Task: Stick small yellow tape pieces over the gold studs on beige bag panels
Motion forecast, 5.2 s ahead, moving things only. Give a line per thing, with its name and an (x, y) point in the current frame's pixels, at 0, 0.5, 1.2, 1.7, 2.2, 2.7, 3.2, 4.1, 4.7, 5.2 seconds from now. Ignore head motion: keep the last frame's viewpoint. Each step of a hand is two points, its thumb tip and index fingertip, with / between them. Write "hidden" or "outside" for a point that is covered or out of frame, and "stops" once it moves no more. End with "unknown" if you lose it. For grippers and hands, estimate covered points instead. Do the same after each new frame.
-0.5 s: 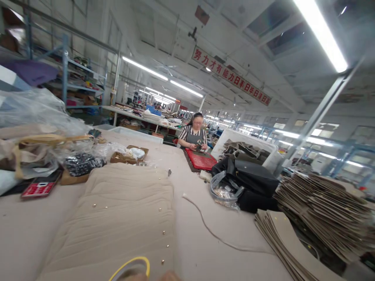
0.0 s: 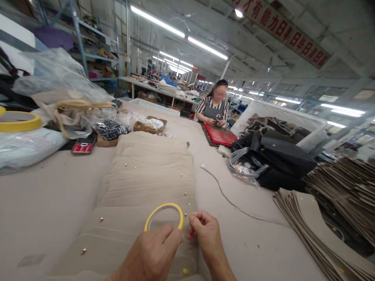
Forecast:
thin yellow tape roll: (164, 222) (156, 216) (156, 214) (147, 202) (160, 211) (164, 224) (170, 223) (156, 210) (166, 216) (169, 217)
small yellow tape piece: hidden hidden (185, 214) (182, 222) (179, 231) (179, 231) (179, 231) (179, 231) hidden hidden
left hand: (172, 235)/(174, 246) (166, 234)/(167, 236) (165, 233)/(165, 237) (157, 214)/(159, 217) (171, 224)/(180, 211) (175, 236)/(181, 231) (181, 237)/(179, 246) (168, 222)/(169, 225) (178, 230)/(179, 234) (178, 230)/(185, 214)
right hand: (187, 216)/(188, 223) (186, 214)/(185, 220) (190, 215)/(188, 219) (187, 213)/(185, 218) (189, 225)/(183, 220) (186, 236)/(178, 242) (197, 223)/(197, 227) (196, 230)/(196, 225) (196, 233)/(192, 238) (188, 230)/(181, 226)

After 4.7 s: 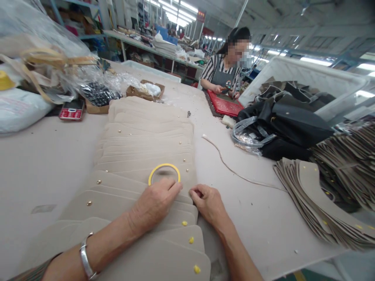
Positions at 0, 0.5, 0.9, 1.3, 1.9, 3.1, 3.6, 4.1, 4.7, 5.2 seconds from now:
thin yellow tape roll: (164, 179) (165, 180) (161, 180) (171, 175) (164, 178) (155, 168) (151, 163) (163, 180) (160, 175) (160, 176)
small yellow tape piece: hidden hidden hidden hidden hidden hidden hidden (177, 182) (184, 181) (189, 180)
left hand: (175, 191)/(177, 194) (174, 190)/(181, 177) (172, 190)/(175, 194) (181, 187)/(182, 194) (174, 192)/(173, 196) (165, 180)/(167, 182) (160, 174)/(164, 175) (175, 190)/(179, 173) (172, 184)/(173, 193) (171, 188)/(172, 193)
right hand: (194, 194)/(190, 197) (184, 191)/(177, 187) (185, 192)/(177, 198) (189, 177)/(188, 182) (188, 174)/(186, 179) (187, 174)/(185, 177) (193, 191)/(190, 192) (182, 188)/(175, 186) (184, 185)/(181, 190) (190, 177)/(190, 182)

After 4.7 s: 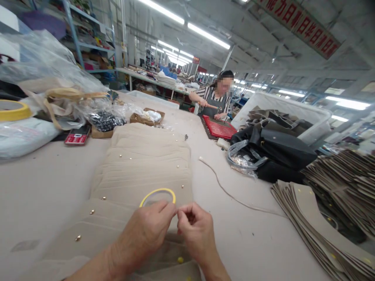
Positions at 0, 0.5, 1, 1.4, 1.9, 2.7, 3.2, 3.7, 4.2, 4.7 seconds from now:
thin yellow tape roll: (158, 203) (157, 203) (158, 205) (156, 203) (158, 204) (162, 208) (161, 200) (160, 202) (159, 200) (147, 184)
small yellow tape piece: hidden hidden hidden hidden hidden (176, 217) (179, 208) (181, 201) (183, 195) hidden
left hand: (170, 213)/(170, 223) (168, 217)/(168, 224) (167, 221)/(168, 225) (166, 217)/(166, 221) (169, 216)/(168, 222) (173, 222)/(177, 220) (171, 214)/(171, 220) (169, 218)/(168, 222) (166, 217)/(169, 220) (153, 193)/(159, 195)
right hand: (181, 213)/(178, 219) (188, 204)/(188, 210) (187, 208)/(183, 213) (189, 209)/(188, 213) (187, 211)/(184, 215) (184, 223)/(177, 227) (186, 198)/(186, 201) (183, 196)/(182, 201) (186, 197)/(184, 200) (184, 206)/(181, 212)

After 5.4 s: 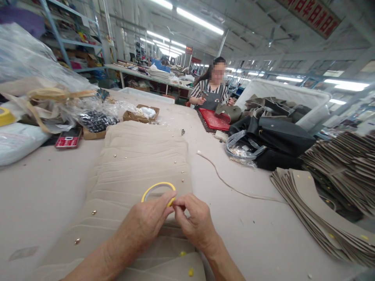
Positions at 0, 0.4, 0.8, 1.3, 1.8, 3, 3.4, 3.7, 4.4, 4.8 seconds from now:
thin yellow tape roll: (159, 197) (157, 197) (155, 191) (157, 196) (157, 196) (162, 197) (159, 191) (159, 192) (158, 193) (145, 178)
small yellow tape piece: hidden hidden (185, 195) (185, 197) (185, 200) hidden hidden (182, 209) stops
small yellow tape piece: hidden hidden hidden hidden hidden (173, 203) (178, 192) (180, 186) (180, 187) (179, 195)
left hand: (172, 209)/(176, 194) (169, 208)/(170, 216) (165, 201)/(168, 205) (167, 206)/(170, 210) (169, 205)/(170, 209) (172, 208)/(178, 204) (170, 198)/(171, 206) (169, 204)/(170, 210) (168, 206)/(170, 209) (156, 189)/(159, 190)
right hand: (179, 206)/(173, 210) (180, 204)/(176, 208) (188, 193)/(185, 196) (186, 200)/(183, 204) (189, 199)/(188, 204) (182, 207)/(175, 211) (179, 191)/(180, 196) (183, 185)/(182, 189) (185, 188)/(184, 190) (182, 186)/(179, 190)

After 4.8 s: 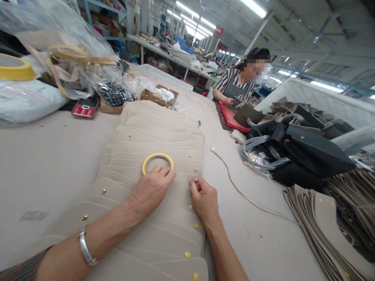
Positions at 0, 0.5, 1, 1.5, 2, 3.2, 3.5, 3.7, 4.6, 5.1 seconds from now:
thin yellow tape roll: (158, 166) (166, 176) (175, 190) (180, 184) (169, 182) (173, 185) (175, 188) (177, 189) (178, 179) (175, 181)
small yellow tape piece: (191, 192) (189, 205) (189, 205) (189, 205) (189, 205) hidden hidden hidden hidden hidden
small yellow tape piece: hidden hidden hidden hidden (196, 196) (195, 205) stops
left hand: (167, 180)/(169, 181) (178, 185)/(188, 176) (189, 208)/(195, 194) (192, 202)/(189, 209) (178, 199)/(178, 202) (182, 199)/(182, 205) (186, 200)/(196, 188) (187, 201)/(195, 190) (188, 193)/(188, 198) (183, 199)/(182, 201)
right hand: (194, 183)/(190, 186) (197, 193)/(193, 191) (195, 205)/(188, 210) (201, 195)/(198, 199) (198, 194)/(197, 199) (197, 197)/(194, 198) (202, 199)/(196, 198) (197, 204)/(191, 200) (202, 182)/(200, 185) (196, 182)/(195, 187)

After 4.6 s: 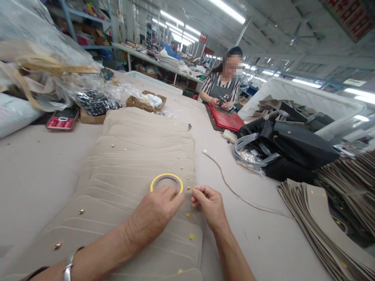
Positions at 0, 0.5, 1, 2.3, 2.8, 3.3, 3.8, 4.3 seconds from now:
thin yellow tape roll: (166, 188) (165, 190) (164, 189) (162, 191) (160, 188) (159, 185) (158, 183) (158, 189)
small yellow tape piece: (193, 190) (190, 189) (188, 189) hidden hidden hidden (180, 218) (180, 218)
small yellow tape piece: hidden hidden hidden hidden hidden hidden (189, 195) (188, 204)
left hand: (178, 202)/(178, 208) (174, 208)/(173, 212) (173, 206)/(173, 211) (176, 206)/(183, 192) unknown
right hand: (193, 189)/(192, 192) (188, 189)/(187, 194) (193, 190)/(191, 195) (184, 206)/(176, 208) unknown

